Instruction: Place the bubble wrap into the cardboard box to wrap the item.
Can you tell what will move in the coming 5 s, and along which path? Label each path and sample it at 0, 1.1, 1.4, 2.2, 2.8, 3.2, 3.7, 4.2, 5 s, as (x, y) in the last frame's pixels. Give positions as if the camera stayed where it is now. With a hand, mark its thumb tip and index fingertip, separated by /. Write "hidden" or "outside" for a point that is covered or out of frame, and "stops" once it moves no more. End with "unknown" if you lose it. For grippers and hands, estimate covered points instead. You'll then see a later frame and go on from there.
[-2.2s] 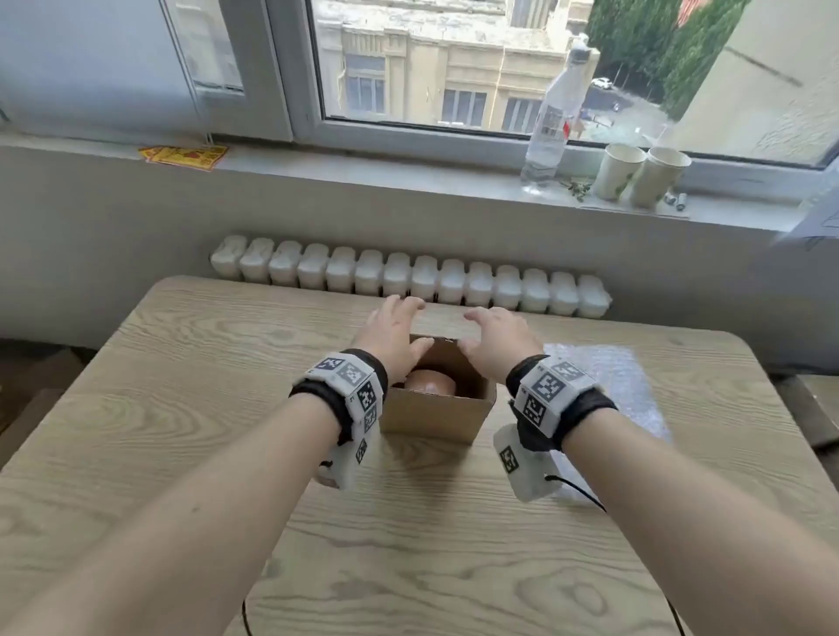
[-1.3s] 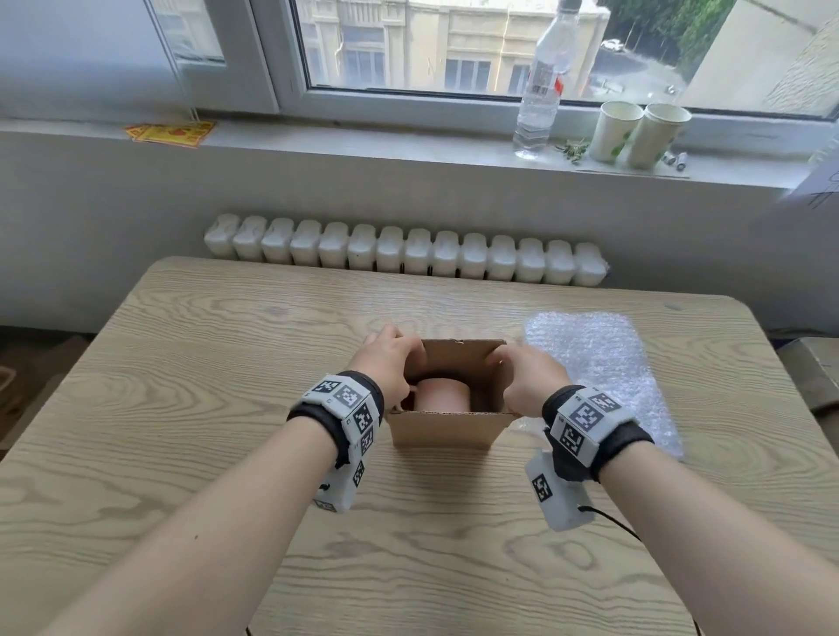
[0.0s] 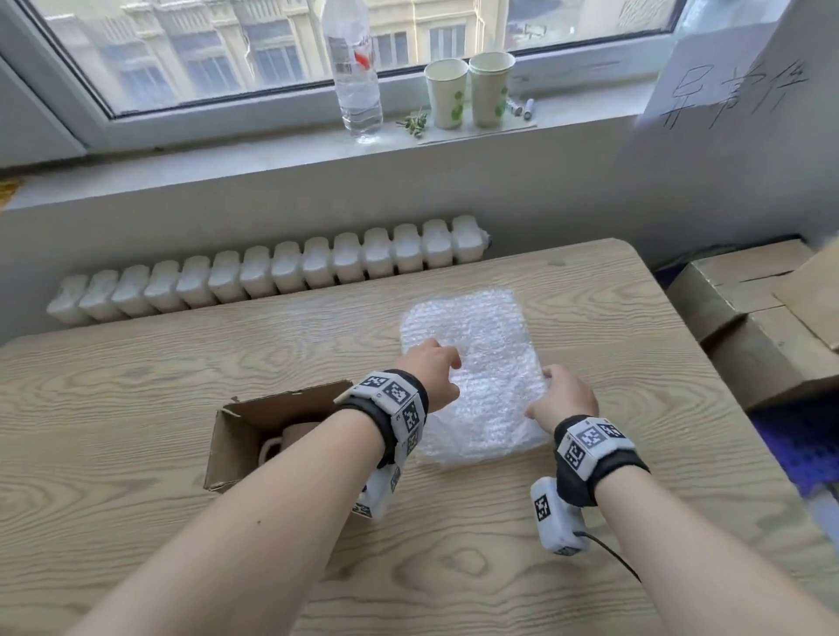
clear bubble wrap sheet: (477, 374) (296, 347) (237, 374) (272, 453) (279, 449) (292, 438) (290, 440) (296, 439) (302, 447)
left hand: (456, 381)/(458, 360) (214, 302)/(205, 323) (155, 318)/(169, 335) (229, 395)/(240, 397) (237, 427)/(237, 412) (268, 425)/(268, 420) (277, 451)/(271, 431) (289, 445)/(278, 424) (280, 440)/(285, 430)
right hand: (533, 404)/(542, 375) (338, 256)/(337, 241) (309, 338)/(302, 339) (286, 429)/(279, 427) (309, 421)/(307, 424) (332, 410)/(328, 410) (312, 456)/(313, 436) (311, 429)/(324, 428) (322, 428)/(331, 422)

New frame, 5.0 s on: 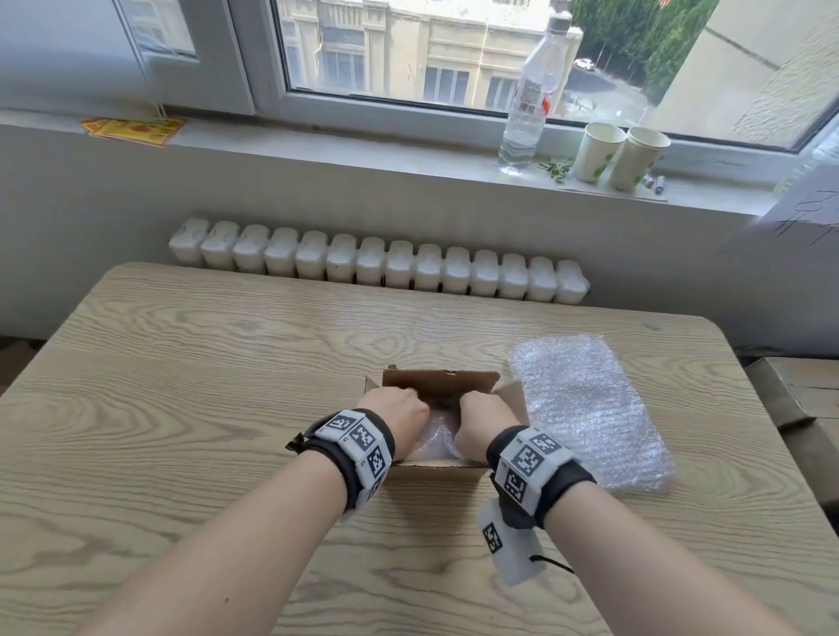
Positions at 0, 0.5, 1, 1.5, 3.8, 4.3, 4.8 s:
clear bubble wrap sheet: (437, 437) (442, 436) (437, 439) (437, 435) hidden (443, 422) (442, 415)
right hand: (457, 423)/(459, 420) (481, 430)/(469, 425) (449, 451)/(448, 423) (441, 445)/(446, 422) unknown

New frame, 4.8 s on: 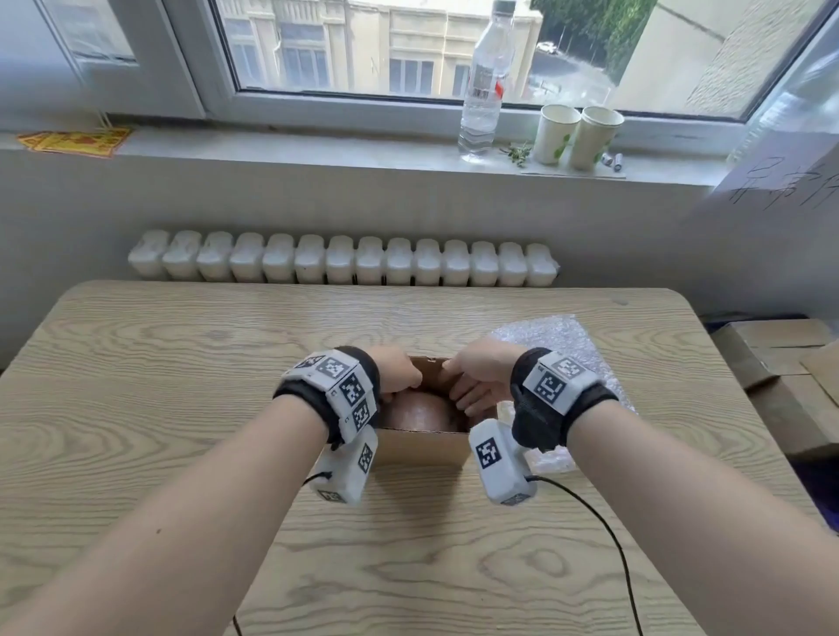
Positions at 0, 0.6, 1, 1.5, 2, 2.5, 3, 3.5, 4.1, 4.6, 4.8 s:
clear bubble wrap sheet: (564, 361) (564, 361) (564, 361) (554, 388) (568, 379) (594, 387) (571, 350) (472, 332) (440, 401) (416, 407) (409, 404)
left hand: (426, 380)/(419, 389) (562, 288)/(576, 284) (583, 344)/(583, 330) (521, 382)/(509, 364) (543, 348)/(545, 341) (585, 303)/(575, 283) (523, 291)/(517, 286) (392, 253)/(390, 277) (395, 366)/(388, 368) (377, 376)/(368, 374) (370, 351)/(379, 368)
right hand: (440, 371)/(444, 388) (614, 330)/(595, 334) (641, 387)/(624, 385) (592, 409)/(582, 403) (578, 391)/(576, 369) (645, 355)/(621, 353) (666, 317)/(633, 328) (568, 305)/(560, 305) (502, 349)/(504, 304) (448, 402)/(426, 386) (432, 416)/(418, 379)

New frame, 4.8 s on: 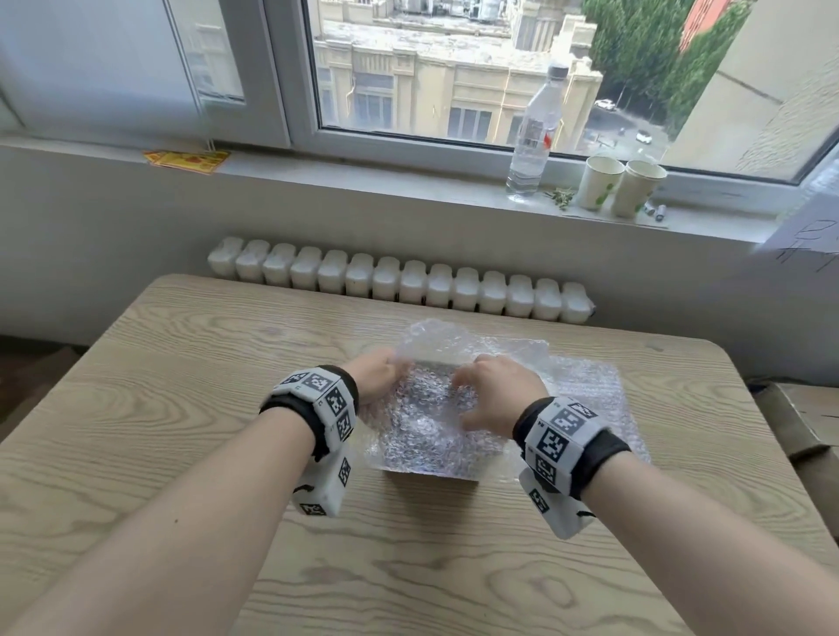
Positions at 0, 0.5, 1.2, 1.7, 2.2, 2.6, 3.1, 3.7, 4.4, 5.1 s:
clear bubble wrap sheet: (435, 409) (427, 407) (435, 405) (442, 411) (454, 420) (452, 419) (445, 424) (450, 429) (444, 435) (436, 436)
left hand: (406, 355)/(412, 372) (412, 395)/(406, 392) (401, 367)/(399, 382) (430, 402)/(441, 395) (423, 427)/(429, 399) (429, 422)/(446, 392) (422, 426)/(425, 407) (424, 414)/(430, 407) (407, 459)/(426, 431) (428, 427)/(425, 412)
right hand: (456, 421)/(447, 386) (447, 407)/(438, 386) (468, 440)/(471, 421) (463, 435)/(463, 426) (482, 434)/(477, 422) (473, 436)/(467, 427) (475, 438)/(471, 426) (485, 422)/(471, 422) (463, 444)/(466, 435) (439, 448)/(450, 422)

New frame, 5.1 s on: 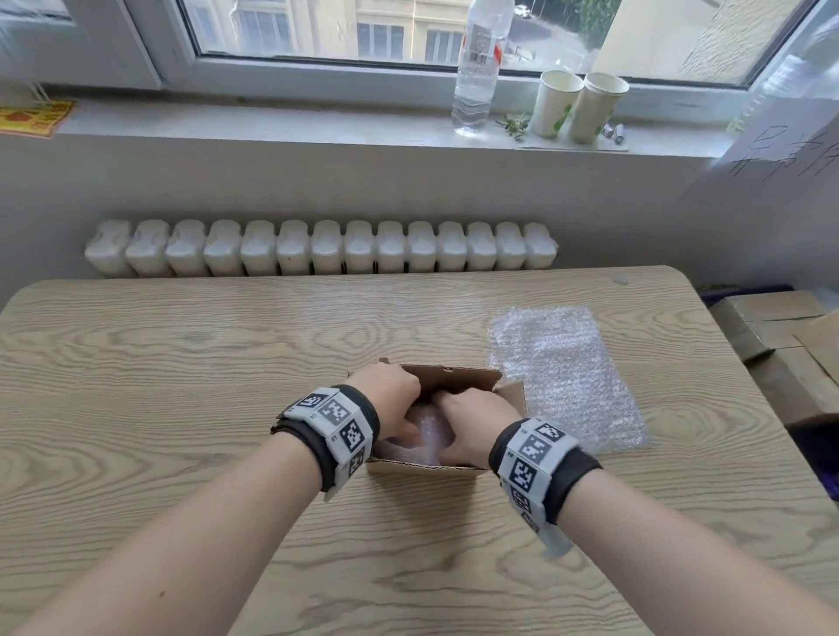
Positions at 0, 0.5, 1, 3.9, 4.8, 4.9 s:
clear bubble wrap sheet: (423, 434) (429, 435) (432, 436) (454, 413) stops
left hand: (413, 425)/(405, 406) (408, 433)/(412, 411) (410, 430)/(421, 401) (430, 373)/(432, 382) (605, 333)/(607, 329) (599, 348)/(598, 348)
right hand: (429, 447)/(435, 411) (446, 446)/(447, 422) (462, 430)/(450, 415) (464, 379)/(454, 384) (632, 372)/(619, 373) (627, 384)/(619, 385)

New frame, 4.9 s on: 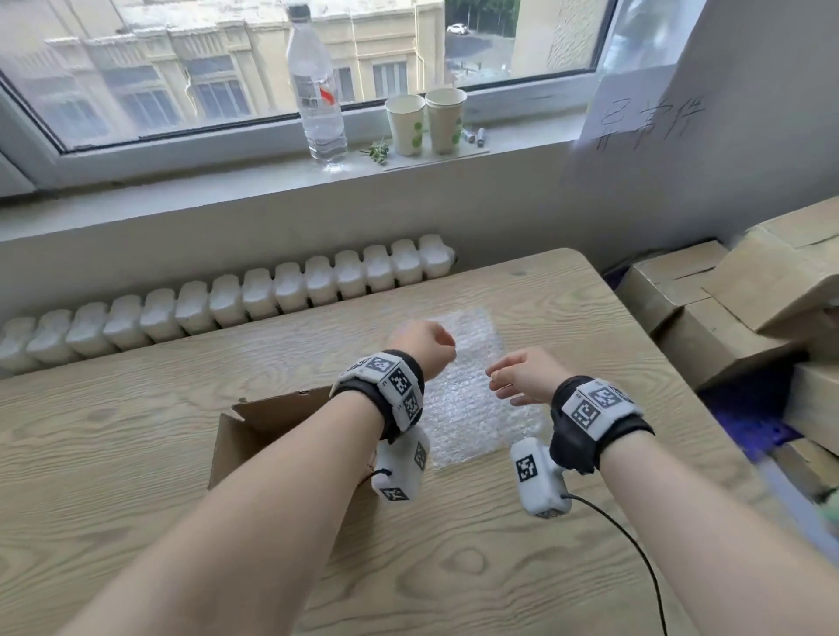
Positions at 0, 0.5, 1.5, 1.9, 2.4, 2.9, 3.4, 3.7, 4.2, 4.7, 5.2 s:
clear bubble wrap sheet: (468, 389) (455, 378) (449, 317) (362, 282) (267, 297) (296, 388) (287, 436) (282, 447) (282, 449) (302, 425) (313, 452)
left hand: (451, 349)/(458, 348) (429, 364)/(385, 363) (393, 296)/(399, 284) (288, 293)/(216, 245) (205, 294)/(203, 290) (227, 383)/(220, 389) (244, 431)/(219, 446) (246, 449)/(238, 408) (248, 444)/(238, 427) (258, 445)/(277, 428) (285, 446)/(298, 433)
right hand: (495, 377)/(486, 378) (494, 398)/(485, 394) (497, 345)/(512, 343) (440, 303)/(438, 290) (341, 257)/(327, 241) (359, 366)/(369, 291) (329, 382)/(313, 375) (328, 417)/(301, 416) (315, 443)/(305, 451) (335, 426)/(331, 433) (333, 447)/(326, 432)

